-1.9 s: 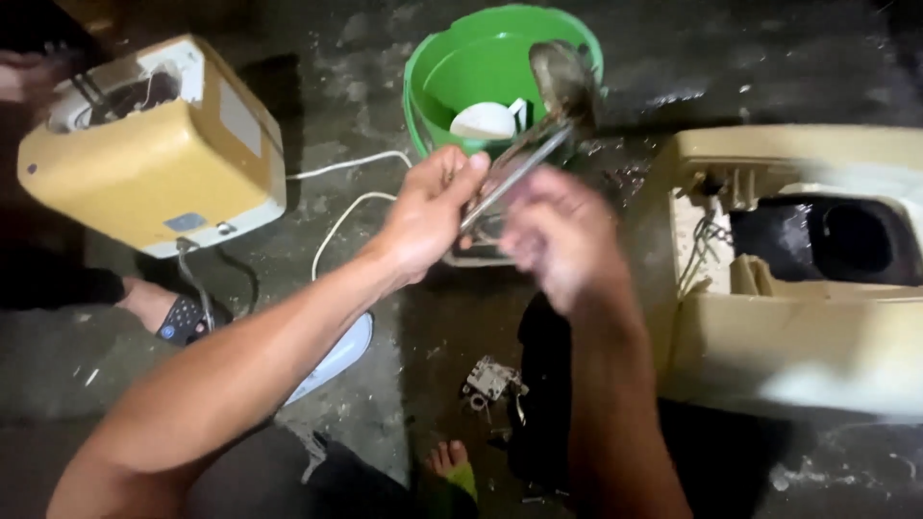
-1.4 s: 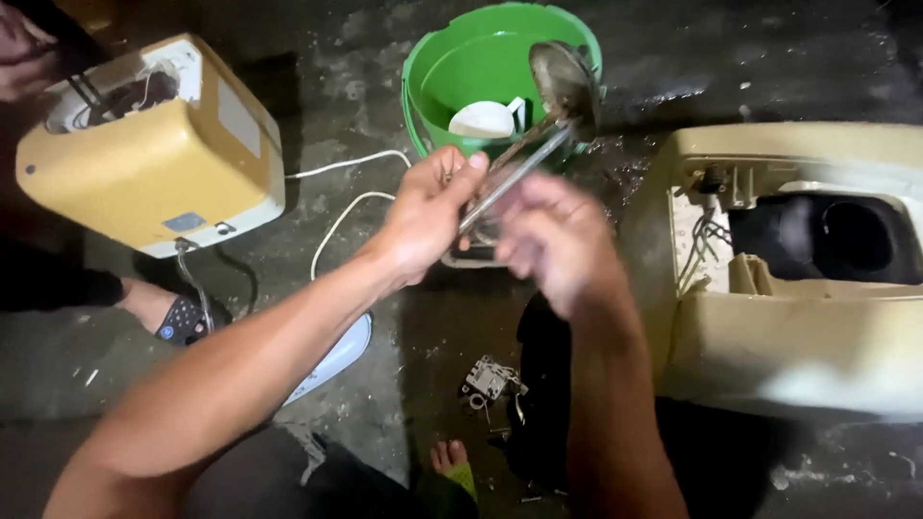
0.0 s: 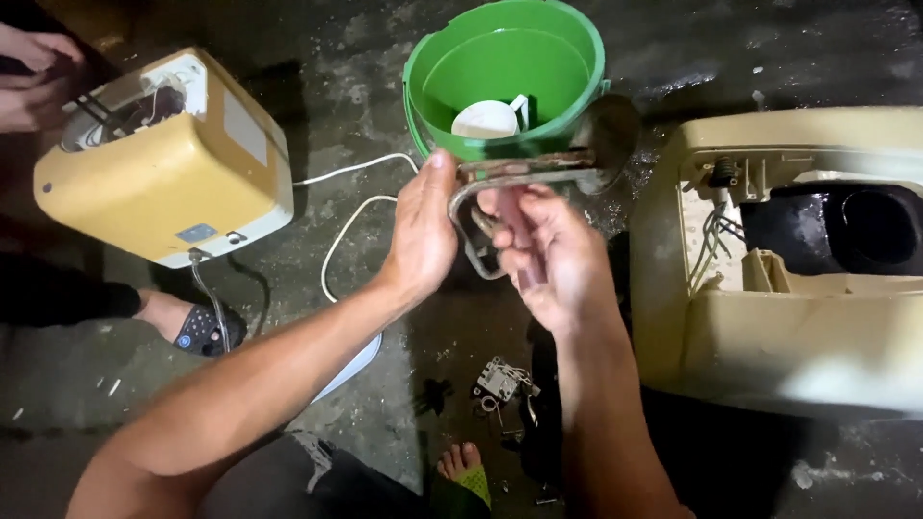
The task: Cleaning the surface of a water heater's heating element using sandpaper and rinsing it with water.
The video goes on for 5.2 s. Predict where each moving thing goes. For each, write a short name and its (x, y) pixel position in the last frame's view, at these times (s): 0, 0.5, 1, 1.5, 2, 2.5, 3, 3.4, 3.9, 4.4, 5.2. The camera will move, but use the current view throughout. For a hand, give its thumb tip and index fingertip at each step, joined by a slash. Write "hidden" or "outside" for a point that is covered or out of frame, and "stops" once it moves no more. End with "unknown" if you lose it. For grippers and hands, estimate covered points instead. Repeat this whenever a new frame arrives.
metal heating element: (512, 173) (508, 181) (513, 175) (477, 168) (467, 187) (466, 193) (483, 193) (485, 158) (531, 171) (575, 163) (586, 166)
reddish piece of sandpaper: (519, 231) (498, 232) (493, 218) (483, 169) (490, 157) (489, 162) (518, 178) (567, 188) (576, 207) (598, 216) (616, 211)
left hand: (438, 148)/(489, 167) (436, 131)/(491, 193) (451, 137)/(490, 184) (419, 112)/(456, 184) (437, 125)/(466, 181) (451, 143)/(473, 197) (464, 148)/(482, 212) (420, 123)/(438, 179) (442, 175)/(459, 191) (490, 216)/(473, 208) (502, 240)/(481, 225)
right hand: (525, 191)/(512, 188) (521, 196)/(515, 188) (521, 193)/(508, 185) (492, 169)/(522, 171) (498, 162)/(517, 162) (489, 172)/(515, 190) (509, 177)/(533, 195) (581, 164)/(592, 179) (534, 194)/(574, 145) (559, 203)/(620, 136) (569, 212)/(632, 148)

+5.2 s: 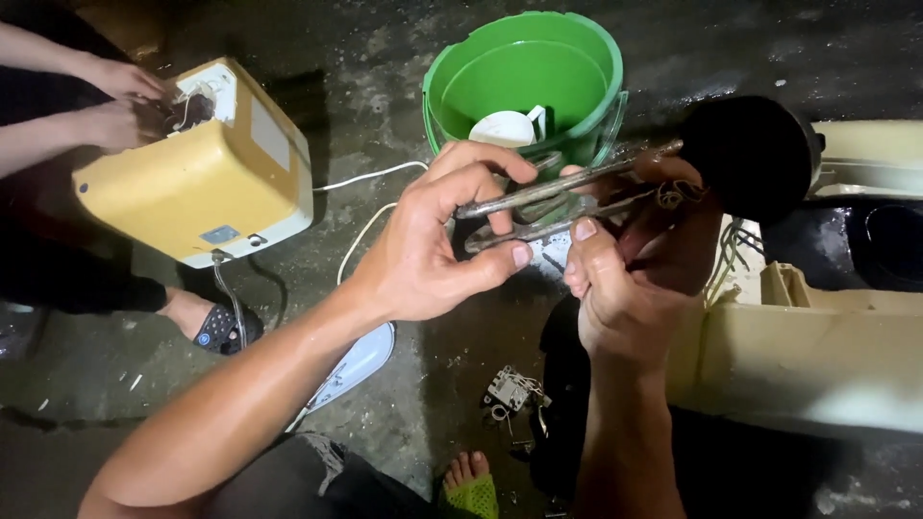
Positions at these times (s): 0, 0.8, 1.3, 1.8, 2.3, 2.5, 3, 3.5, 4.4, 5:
metal heating element: (606, 185) (492, 162) (429, 93) (533, 145) (540, 164) (574, 152) (537, 164) (517, 153) (525, 177) (530, 179)
reddish piece of sandpaper: (635, 231) (522, 197) (471, 185) (558, 199) (563, 239) (545, 205) (560, 236) (530, 230) (571, 236) (559, 248)
left hand: (519, 255)/(498, 239) (456, 178)/(488, 205) (377, 62)/(396, 81) (471, 147)/(449, 172) (479, 163)/(446, 182) (502, 175)/(464, 190) (448, 182)/(441, 190) (445, 194)/(408, 195) (367, 196)/(419, 202) (369, 197)/(427, 207)
right hand: (587, 230)/(653, 168) (494, 236)/(485, 149) (487, 193)/(488, 161) (547, 200)/(554, 184) (571, 218)/(565, 221) (566, 188)/(568, 186) (569, 216)/(571, 230) (541, 228)/(536, 226) (582, 205)/(579, 211) (568, 217)/(575, 226)

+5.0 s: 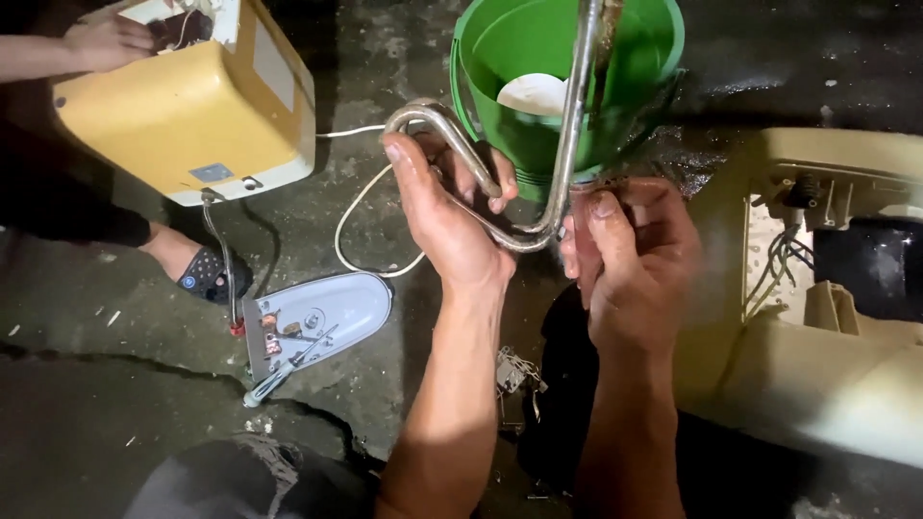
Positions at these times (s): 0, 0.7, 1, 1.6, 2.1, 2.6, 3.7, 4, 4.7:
metal heating element: (565, 144) (591, 150) (567, 142) (578, 139) (576, 138) (581, 139) (585, 129) stops
reddish piece of sandpaper: (584, 228) (590, 189) hidden hidden hidden hidden hidden hidden hidden
left hand: (376, 144)/(441, 164) (539, 176)/(487, 148) (559, 195)/(503, 161) (570, 182)/(516, 168) (569, 185)/(519, 171) (576, 186)/(524, 173) (577, 177)/(523, 169) stops
right hand: (601, 193)/(606, 204) (599, 183)/(617, 202) (594, 190)/(615, 220) (583, 193)/(592, 202) (577, 198)/(587, 204) stops

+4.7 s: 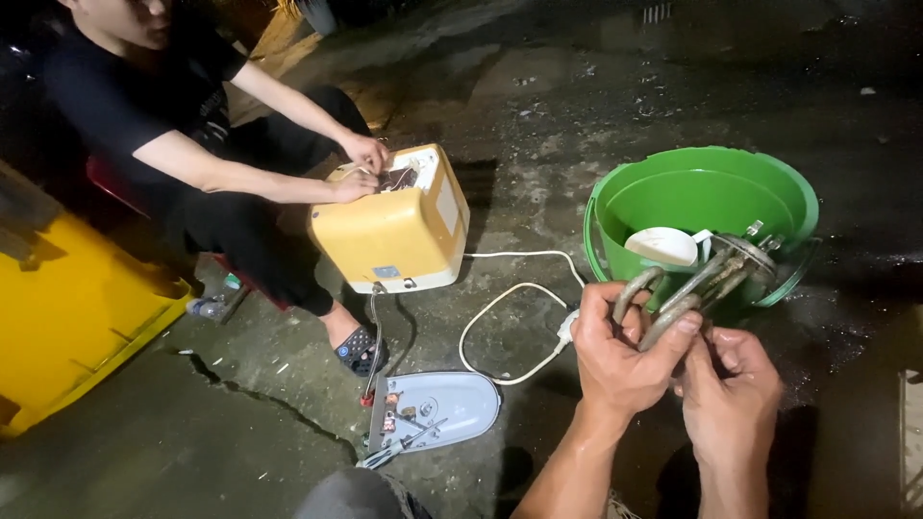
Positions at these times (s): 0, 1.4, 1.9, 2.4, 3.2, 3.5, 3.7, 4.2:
metal heating element: (695, 284) (679, 293) (675, 304) (670, 294) (686, 310) (696, 313) (693, 311) (686, 302)
reddish piece of sandpaper: hidden (671, 344) (704, 346) (683, 346) (701, 343) (701, 344) (694, 340) (675, 348)
left hand: (689, 321)/(641, 306) (627, 285)/(592, 266) (546, 262)/(570, 280) (548, 265)/(562, 278) (620, 294)/(605, 290) (633, 304)/(615, 296) (639, 307)/(615, 296) (643, 307)/(613, 294)
right hand: (693, 336)/(695, 342) (691, 329)/(690, 323) (722, 324)/(711, 328) (697, 327)/(697, 336) (717, 337)/(739, 342) (714, 339)/(728, 342) (706, 336)/(713, 338) (666, 348)/(674, 354)

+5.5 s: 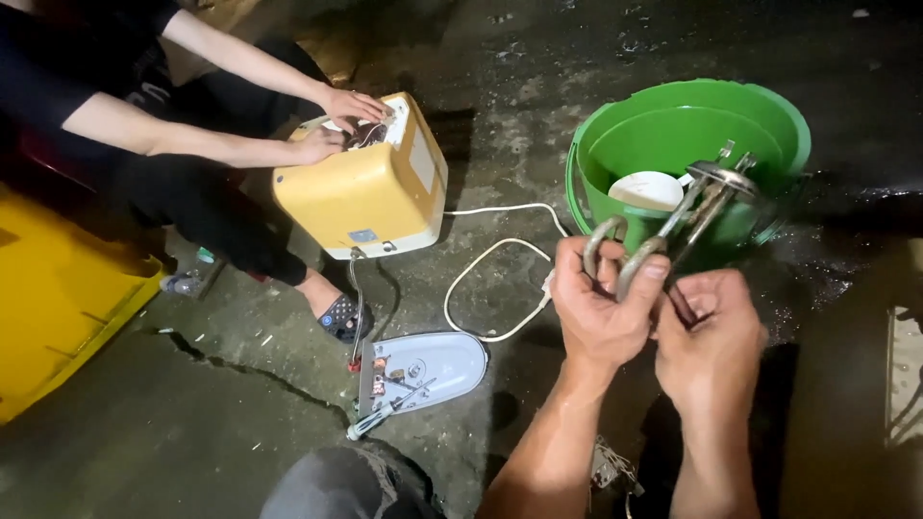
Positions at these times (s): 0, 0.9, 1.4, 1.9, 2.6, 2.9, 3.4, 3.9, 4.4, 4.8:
metal heating element: (675, 231) (676, 243) (670, 237) (678, 244) (665, 238) (664, 240) (680, 238) (729, 273) (689, 296) (678, 282)
reddish piece of sandpaper: (678, 303) (663, 321) (673, 309) (684, 296) (653, 322) (656, 314) (660, 300) (738, 284) (704, 300) (720, 299)
left hand: (652, 265)/(613, 256) (661, 269)/(620, 262) (659, 266)/(621, 260) (663, 270)/(624, 261) (651, 264)/(611, 256) (649, 261)/(610, 252) (650, 267)/(616, 261) (736, 386)/(699, 328) (696, 293)/(694, 262) (675, 282)/(674, 257)
right hand: (657, 299)/(674, 301) (644, 307)/(667, 312) (648, 300)/(672, 307) (667, 286)/(683, 295) (626, 318)/(637, 344) (643, 304)/(645, 318) (672, 283)/(670, 308) (777, 247)/(751, 267) (733, 260)/(714, 266) (742, 273)/(732, 288)

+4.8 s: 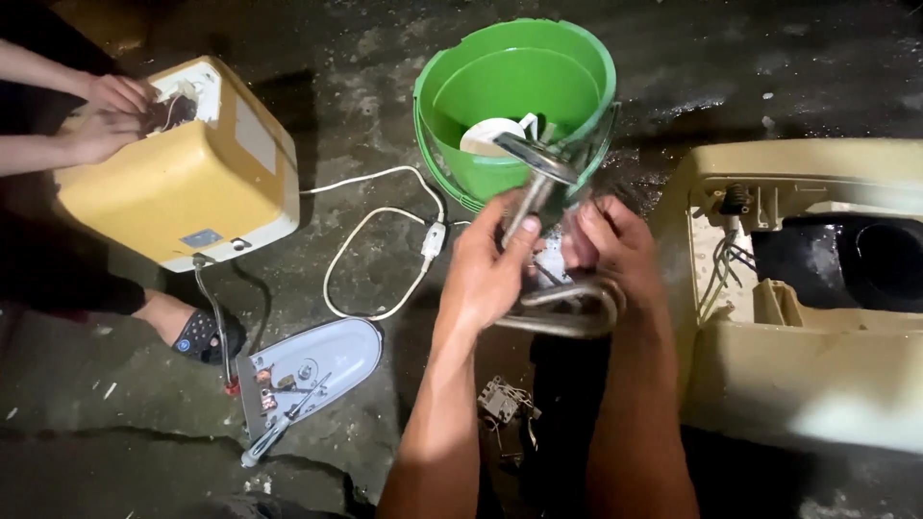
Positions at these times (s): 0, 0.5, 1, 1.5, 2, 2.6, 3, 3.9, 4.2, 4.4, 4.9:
metal heating element: (537, 223) (531, 208) (562, 211) (561, 214) (559, 217) (559, 209) (568, 214) (569, 218) (563, 214) (576, 217) (587, 225)
reddish piece of sandpaper: (577, 231) (549, 234) (571, 242) (573, 233) (564, 247) (560, 251) (577, 245) (582, 251) (574, 256) (590, 245) (592, 259)
left hand: (532, 224)/(529, 200) (514, 211)/(513, 199) (546, 221)/(542, 208) (547, 224)/(539, 221) (546, 223)/(547, 223) (546, 218)/(547, 220) (555, 221)/(546, 221) (557, 231)/(551, 230) (552, 226)/(546, 226) (566, 230)/(555, 231) (574, 236)/(567, 240)
right hand: (590, 203)/(586, 218) (565, 205)/(576, 203) (590, 212)/(580, 215) (588, 211)/(579, 202) (581, 224)/(568, 222) (565, 227)/(559, 254) (591, 232)/(576, 258) (601, 227)/(588, 218) (593, 233)/(579, 231) (604, 226)/(591, 216) (608, 243)/(592, 254)

